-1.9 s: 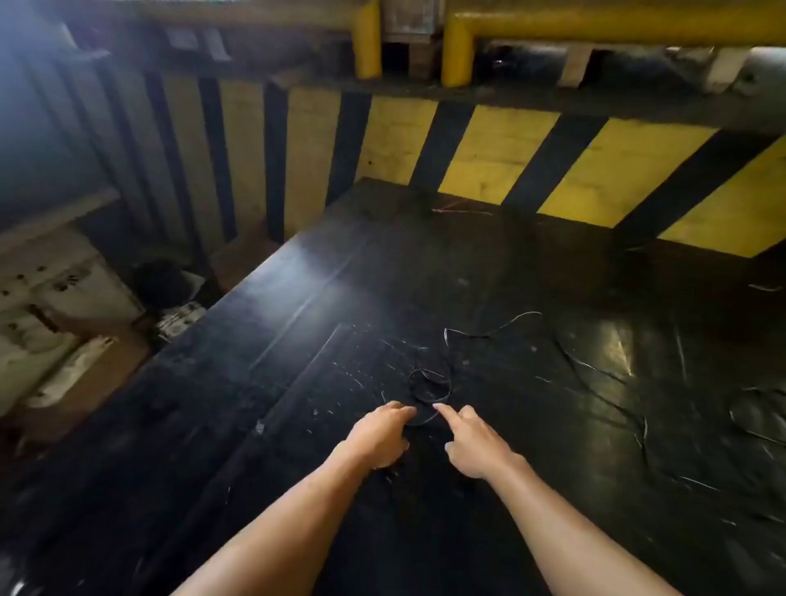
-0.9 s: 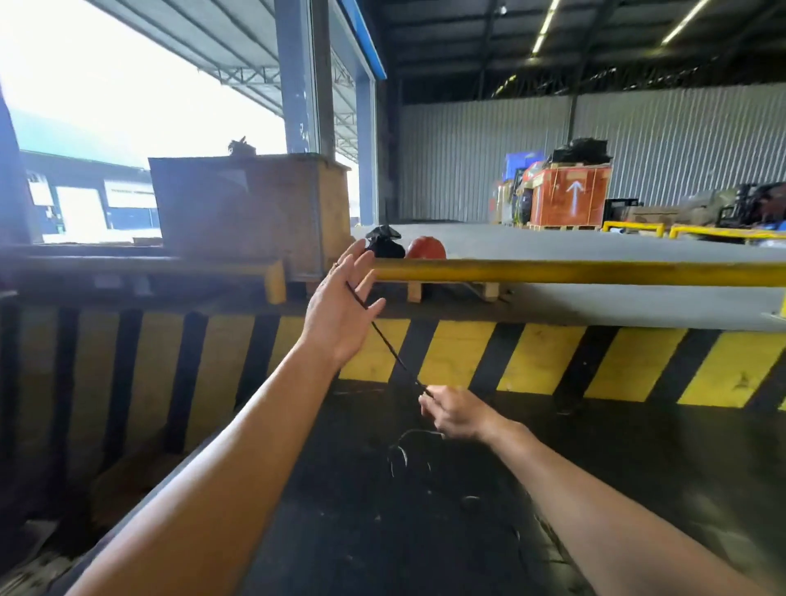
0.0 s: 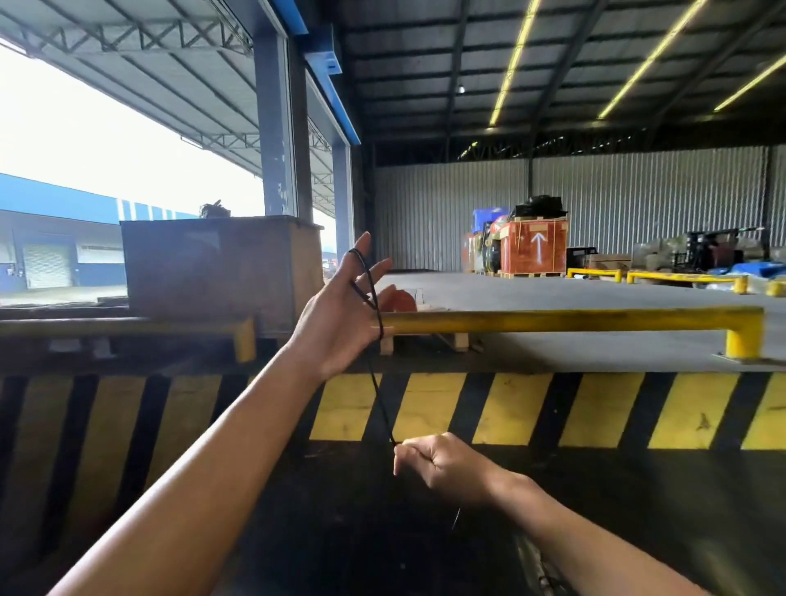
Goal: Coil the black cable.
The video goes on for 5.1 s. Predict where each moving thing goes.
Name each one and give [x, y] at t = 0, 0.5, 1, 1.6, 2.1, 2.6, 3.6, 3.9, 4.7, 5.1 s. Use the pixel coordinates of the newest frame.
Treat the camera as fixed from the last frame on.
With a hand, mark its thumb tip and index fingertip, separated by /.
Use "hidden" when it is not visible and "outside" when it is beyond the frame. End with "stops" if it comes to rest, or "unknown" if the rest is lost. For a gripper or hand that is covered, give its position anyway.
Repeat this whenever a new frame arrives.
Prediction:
black cable: [373, 332] [377, 430] [371, 376] [415, 330] [418, 432] [385, 329] [402, 326] [399, 407] [407, 432] [441, 294]
left hand: [354, 253]/[378, 236] [387, 403]/[417, 419] [379, 328]/[401, 317] [402, 283]/[431, 266] [430, 393]/[465, 410] [395, 291]/[405, 289] [383, 278]/[412, 281] [430, 362]/[432, 387] [447, 395]/[448, 423] [414, 252]/[455, 239]
right hand: [395, 448]/[396, 477] [507, 319]/[517, 346] [434, 463]/[447, 481] [425, 453]/[436, 485] [500, 333]/[506, 341] [454, 410]/[470, 430] [452, 458]/[468, 465] [486, 379]/[502, 391] [499, 380]/[514, 386] [458, 406]/[467, 437]

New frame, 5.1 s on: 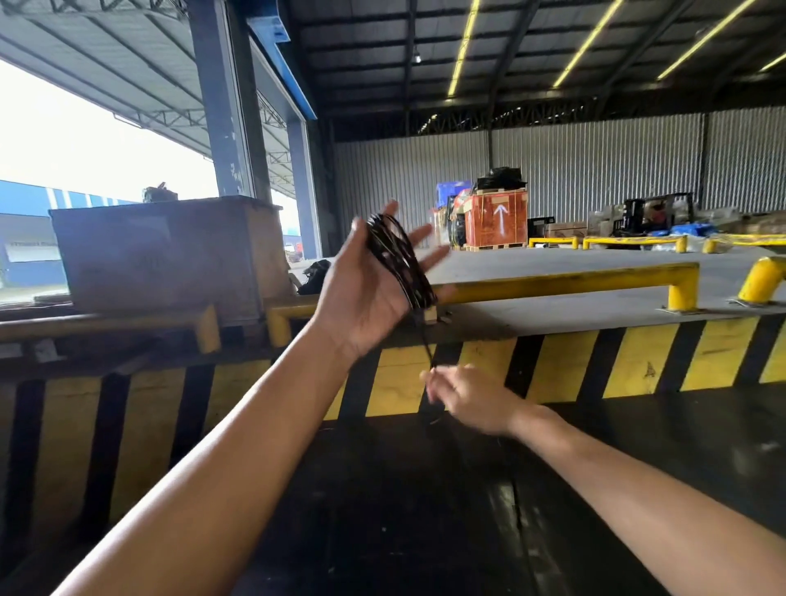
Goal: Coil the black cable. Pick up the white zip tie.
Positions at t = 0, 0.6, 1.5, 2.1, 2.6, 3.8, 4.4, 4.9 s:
black cable: [400, 264] [390, 386] [408, 373] [387, 421] [423, 420] outside outside outside
black strap tie with white tab: hidden hidden hidden hidden hidden outside outside [483, 538]
left hand: [367, 220]/[409, 206] [411, 339]/[438, 360] [421, 324]/[466, 340] [419, 368]/[438, 397] [416, 344]/[425, 412] outside outside [486, 560]/[486, 568]
right hand: [422, 372]/[433, 402] [474, 297]/[486, 313] [470, 334]/[477, 354] [435, 365]/[433, 372] [445, 393]/[427, 395] outside outside [483, 540]/[484, 532]

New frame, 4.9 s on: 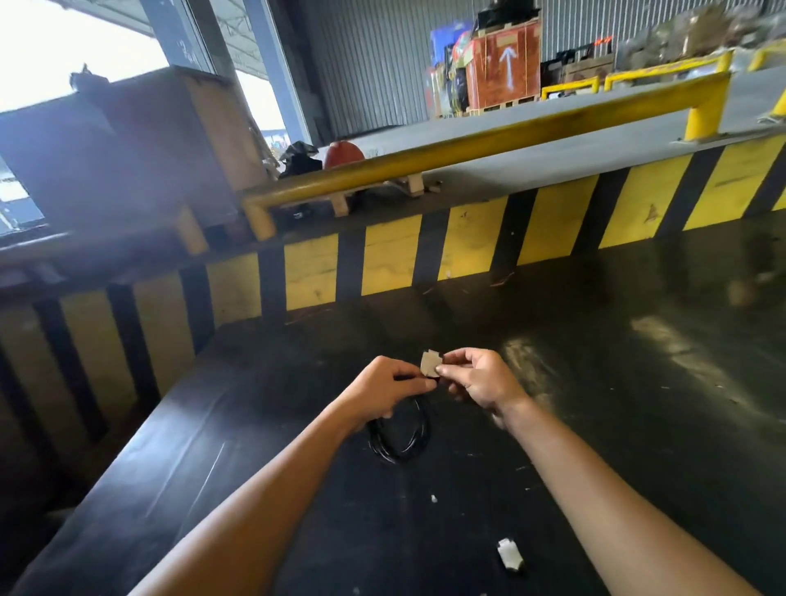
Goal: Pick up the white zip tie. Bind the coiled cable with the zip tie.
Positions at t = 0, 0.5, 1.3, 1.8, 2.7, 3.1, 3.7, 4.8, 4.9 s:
black cable: [399, 430] [403, 380] [411, 337] [423, 331] [428, 331] [423, 333] [431, 337] [382, 520] [366, 548]
black strap tie with white tab: [431, 364] [434, 321] [477, 284] [443, 277] [439, 282] [431, 290] [440, 287] [409, 504] [392, 530]
left hand: [436, 381]/[437, 388] [438, 336]/[443, 338] [428, 281]/[420, 297] [435, 268]/[436, 284] [428, 269]/[433, 286] [426, 277]/[427, 290] [422, 272]/[428, 298] [383, 502]/[382, 504] [370, 527]/[370, 528]
right hand: [437, 368]/[439, 362] [436, 322]/[431, 325] [472, 281]/[476, 278] [436, 282]/[443, 276] [426, 304]/[435, 263] [416, 300]/[424, 283] [427, 290]/[433, 282] [487, 524]/[501, 516] [497, 553]/[512, 536]

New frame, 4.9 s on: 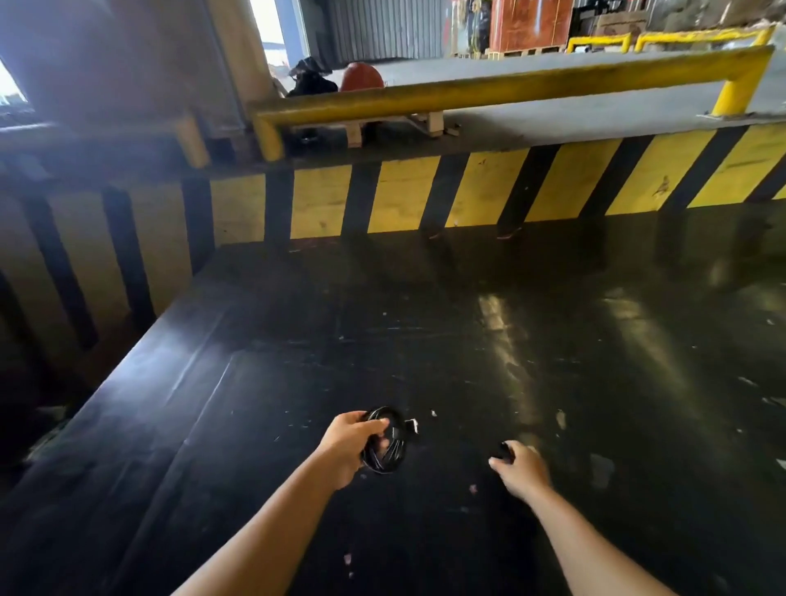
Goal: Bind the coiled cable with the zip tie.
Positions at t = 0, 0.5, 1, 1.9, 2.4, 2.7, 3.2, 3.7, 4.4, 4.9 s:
black cable: [383, 441] [355, 450] [398, 378] [374, 364] [374, 377] [382, 363] [361, 335] [374, 320] [379, 315] [372, 318]
black strap tie with white tab: [410, 426] [383, 430] hidden hidden [406, 358] [406, 348] [406, 330] [417, 341] [406, 347] [406, 345]
black strap tie with white tab: [506, 453] [441, 435] [411, 347] [413, 341] [422, 317] [438, 312] [444, 303] [419, 305] [450, 317] [425, 325]
left hand: [387, 425]/[388, 426] [367, 436]/[363, 435] [408, 364]/[414, 354] [388, 345]/[397, 346] [393, 361]/[393, 371] [398, 345]/[401, 353] [384, 309]/[370, 321] [387, 308]/[379, 280] [361, 309]/[362, 313] [362, 306]/[360, 317]
right hand: [488, 459]/[500, 448] [441, 437]/[441, 423] [410, 345]/[414, 347] [397, 337]/[397, 336] [442, 294]/[427, 307] [423, 304]/[431, 293] [422, 294]/[421, 280] [404, 323]/[400, 322] [428, 303]/[439, 268] [400, 324]/[425, 307]

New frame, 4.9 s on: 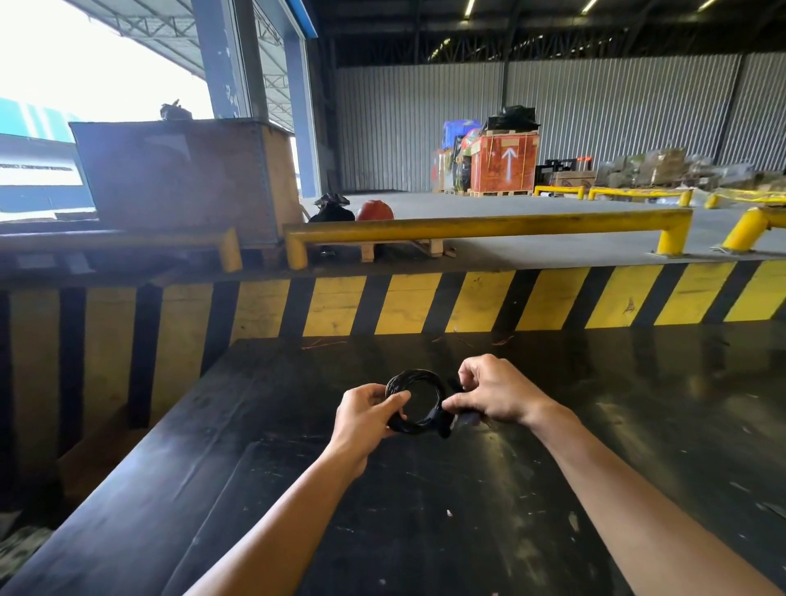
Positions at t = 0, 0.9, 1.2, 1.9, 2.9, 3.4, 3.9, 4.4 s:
black cable: [415, 402] [437, 408] [444, 410] [450, 415] [451, 428] [447, 451] [444, 442] [447, 492]
black strap tie with white tab: [443, 425] [463, 434] [467, 437] [478, 446] [450, 452] [442, 486] hidden hidden
black strap tie with white tab: [464, 406] [443, 402] hidden hidden [458, 411] [453, 428] [467, 422] [472, 486]
left hand: [407, 391]/[405, 401] [434, 401]/[424, 395] [443, 403]/[446, 384] [444, 409]/[453, 392] [440, 421]/[450, 402] [437, 440]/[425, 359] [434, 464]/[438, 455] [432, 504]/[433, 498]
right hand: [440, 406]/[462, 392] [438, 402]/[442, 400] [441, 398]/[436, 394] [447, 409]/[443, 409] [460, 403]/[457, 399] [448, 417]/[447, 412] [471, 416]/[477, 415] [474, 487]/[477, 482]

